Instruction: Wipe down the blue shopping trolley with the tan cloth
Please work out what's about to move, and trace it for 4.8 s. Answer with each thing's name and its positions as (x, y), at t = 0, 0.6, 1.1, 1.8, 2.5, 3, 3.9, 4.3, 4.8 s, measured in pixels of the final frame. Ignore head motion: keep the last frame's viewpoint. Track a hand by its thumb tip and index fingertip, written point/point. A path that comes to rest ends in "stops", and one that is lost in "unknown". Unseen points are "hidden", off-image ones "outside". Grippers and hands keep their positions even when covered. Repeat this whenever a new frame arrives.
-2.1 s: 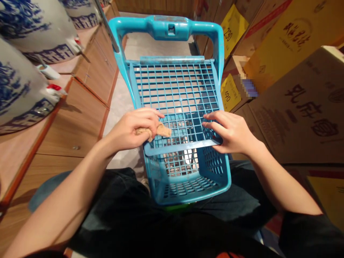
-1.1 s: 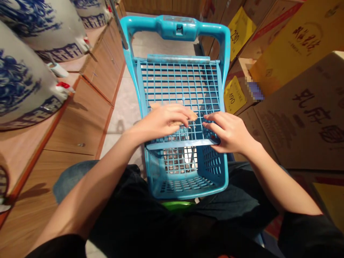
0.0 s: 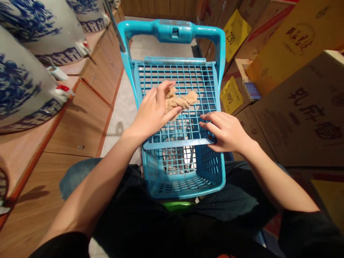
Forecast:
tan cloth: (175, 101) (170, 103) (170, 103) (170, 104) (151, 71) (158, 66) (143, 70) (140, 116) (125, 89)
blue shopping trolley: (178, 118) (179, 116) (179, 113) (178, 108) (173, 102) (174, 104) (182, 118) (182, 133) (177, 143)
blue trolley grid lid: (178, 102) (178, 101) (178, 99) (176, 95) (171, 86) (172, 88) (180, 102) (179, 114) (176, 124)
left hand: (176, 108)/(177, 81) (186, 144)/(181, 134) (182, 138)/(178, 130) (179, 136)/(176, 126) (175, 123)/(171, 115) (178, 126)/(174, 118) (185, 141)/(180, 132) (186, 154)/(180, 145) (174, 167)/(170, 158)
right hand: (203, 140)/(198, 128) (203, 140)/(199, 126) (189, 119)/(174, 104) (183, 111)/(172, 116) (158, 80)/(152, 81) (165, 79)/(155, 73) (155, 79)/(146, 79) (166, 123)/(149, 127) (144, 100)/(132, 99)

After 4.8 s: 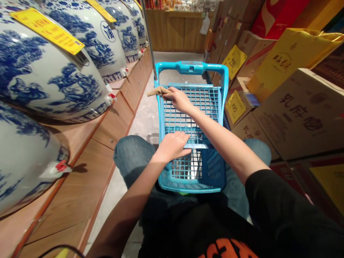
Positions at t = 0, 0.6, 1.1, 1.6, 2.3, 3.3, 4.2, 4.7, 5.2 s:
tan cloth: (159, 92) (171, 90) (174, 98) (167, 95) (181, 87) hidden (185, 97) (192, 98) (192, 108)
left hand: (188, 148)/(185, 141) (193, 149)/(189, 141) (195, 146)/(193, 131) (193, 148)/(192, 132) (194, 121)/(192, 114) (191, 122)/(192, 119) stops
right hand: (170, 99)/(161, 99) (178, 98)/(171, 97) (186, 104)/(177, 106) (175, 108)/(165, 103) (191, 98)/(182, 95) unknown

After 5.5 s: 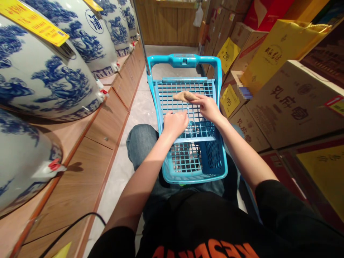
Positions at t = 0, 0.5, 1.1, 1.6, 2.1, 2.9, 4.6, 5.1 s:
tan cloth: (186, 97) (193, 95) (168, 84) (191, 80) (196, 94) (205, 83) hidden (232, 61)
blue shopping trolley: (189, 123) (189, 124) (189, 126) (189, 125) (189, 126) (190, 144) stops
blue trolley grid lid: (187, 109) (187, 109) (187, 111) (188, 109) (187, 110) (200, 95) (191, 35) (193, 35)
left hand: (184, 116)/(186, 114) (185, 116)/(186, 115) (183, 117)/(185, 113) (186, 115)/(187, 113) (188, 122)/(189, 116) (170, 62)/(185, 92) (146, 62)/(147, 62) (164, 76)/(142, 58)
right hand: (197, 109)/(185, 106) (204, 109)/(193, 105) (181, 93)/(170, 91) (198, 96)/(189, 92) (209, 104)/(198, 103) (218, 82)/(216, 88) unknown

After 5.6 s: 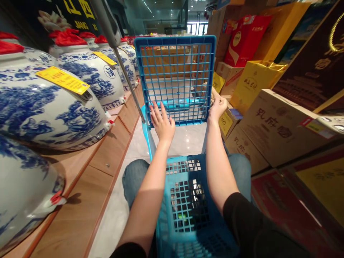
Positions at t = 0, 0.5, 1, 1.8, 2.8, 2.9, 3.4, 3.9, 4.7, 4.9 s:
tan cloth: (209, 101) (201, 108) (177, 101) (196, 96) (198, 97) (187, 99) (181, 102) (175, 104) (189, 101) (180, 101)
blue trolley grid lid: (176, 82) (176, 89) (173, 90) (174, 90) (178, 89) stops
left hand: (170, 119)/(163, 103) (167, 121)/(165, 107) (165, 120)/(164, 107) (166, 118)/(168, 110) (169, 119)/(171, 109) (169, 119)/(171, 109) (169, 118)/(171, 109) (170, 118)/(171, 108) (168, 118)/(169, 104) (174, 120)/(175, 105)

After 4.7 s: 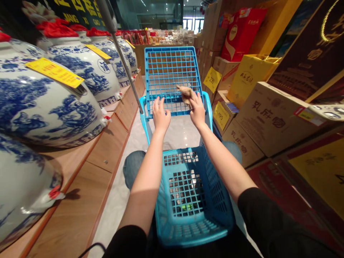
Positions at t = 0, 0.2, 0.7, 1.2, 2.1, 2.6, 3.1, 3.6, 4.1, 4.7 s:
tan cloth: (186, 94) (177, 94) (180, 101) (185, 97) (185, 98) (188, 101) (191, 101) (192, 99) (190, 107) (188, 109)
left hand: (165, 112)/(165, 98) (171, 113)/(172, 98) (176, 112)/(179, 109) (165, 109)/(170, 106) (167, 111)/(173, 109) (168, 113)/(175, 113) (171, 112)/(178, 112) stops
right hand: (190, 107)/(182, 99) (187, 110)/(180, 101) (186, 107)/(181, 99) (191, 108)/(185, 106) (194, 107)/(188, 107) (197, 108)/(192, 108) (201, 106)/(196, 105) (200, 106)/(198, 105) (195, 109)/(190, 107) (187, 110)/(183, 111)

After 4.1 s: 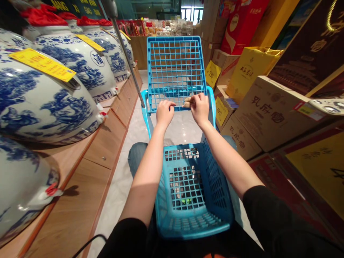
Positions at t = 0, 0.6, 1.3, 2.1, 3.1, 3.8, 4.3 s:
left hand: (170, 107)/(176, 108) (169, 107)/(176, 108) (161, 105)/(169, 105) (163, 106)/(170, 105) (165, 106)/(172, 106) (166, 105)/(172, 103) (185, 108)/(182, 95)
right hand: (193, 104)/(189, 102) (185, 105)/(181, 107) (197, 99)/(193, 103) (185, 105)/(180, 107) (187, 105)/(182, 107) (192, 103)/(187, 102) (188, 96)/(185, 88)

